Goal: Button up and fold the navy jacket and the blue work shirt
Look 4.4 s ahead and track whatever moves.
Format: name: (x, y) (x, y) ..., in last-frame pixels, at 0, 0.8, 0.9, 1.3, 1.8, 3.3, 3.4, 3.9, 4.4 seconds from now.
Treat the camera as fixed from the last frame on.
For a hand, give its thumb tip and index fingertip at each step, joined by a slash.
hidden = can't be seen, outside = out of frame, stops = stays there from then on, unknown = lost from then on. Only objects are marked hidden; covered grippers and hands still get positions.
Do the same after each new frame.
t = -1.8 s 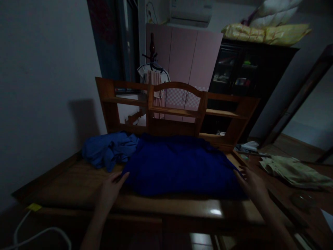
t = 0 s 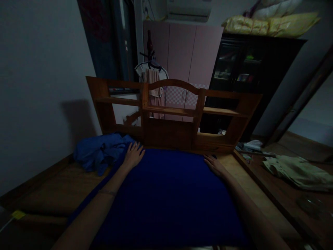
left hand: (144, 152)/(143, 147) (146, 149)/(148, 146) (147, 149)/(148, 147) (147, 152)/(149, 150) stops

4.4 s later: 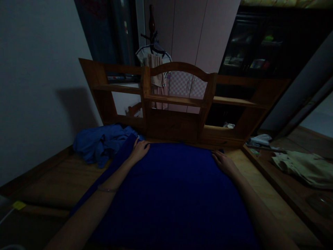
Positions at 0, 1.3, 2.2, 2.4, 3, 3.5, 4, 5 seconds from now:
navy jacket: (173, 194) (173, 190) (180, 200) (177, 201) (188, 214) (180, 167) (182, 181) (173, 192)
left hand: (150, 145)/(151, 144) (178, 148)/(172, 144) (179, 161)/(177, 160) (180, 154)/(179, 153) (160, 82)/(157, 32) (127, 98)/(131, 60) (131, 101)/(134, 81) (108, 201)/(119, 186)
right hand: (214, 156)/(211, 152) (191, 242)/(185, 215) outside/(215, 229) outside/(238, 222) outside/(327, 149) (307, 124)/(267, 118) (269, 125)/(258, 105) (245, 220)/(236, 209)

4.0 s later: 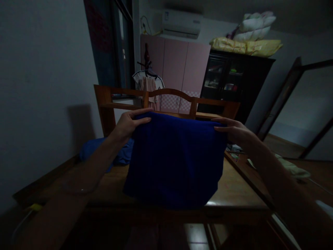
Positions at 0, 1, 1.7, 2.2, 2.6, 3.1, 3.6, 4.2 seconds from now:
navy jacket: (177, 160) (171, 175) (173, 179) (173, 177) stops
left hand: (152, 119)/(151, 109) (130, 181)/(135, 173) (170, 153)/(170, 152) (167, 153)/(168, 149) (168, 153)/(168, 149) (170, 155)/(168, 154) stops
right hand: (215, 129)/(212, 119) (215, 188)/(211, 184) (180, 155)/(181, 155) stops

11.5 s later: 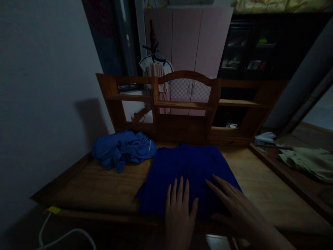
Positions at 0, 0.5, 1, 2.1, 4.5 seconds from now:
navy jacket: (189, 179) (189, 179) (189, 179) (231, 186) (299, 188)
blue work shirt: (123, 148) (123, 148) (123, 148) (123, 148) (149, 168)
left hand: (195, 199)/(190, 181) (203, 218)/(191, 185) (180, 215)/(188, 190) (234, 116)/(238, 110) (193, 195)/(192, 177)
right hand: (218, 211)/(208, 182) (219, 208)/(207, 187) (240, 197)/(222, 183) (283, 196)/(261, 184) (261, 192)/(257, 178)

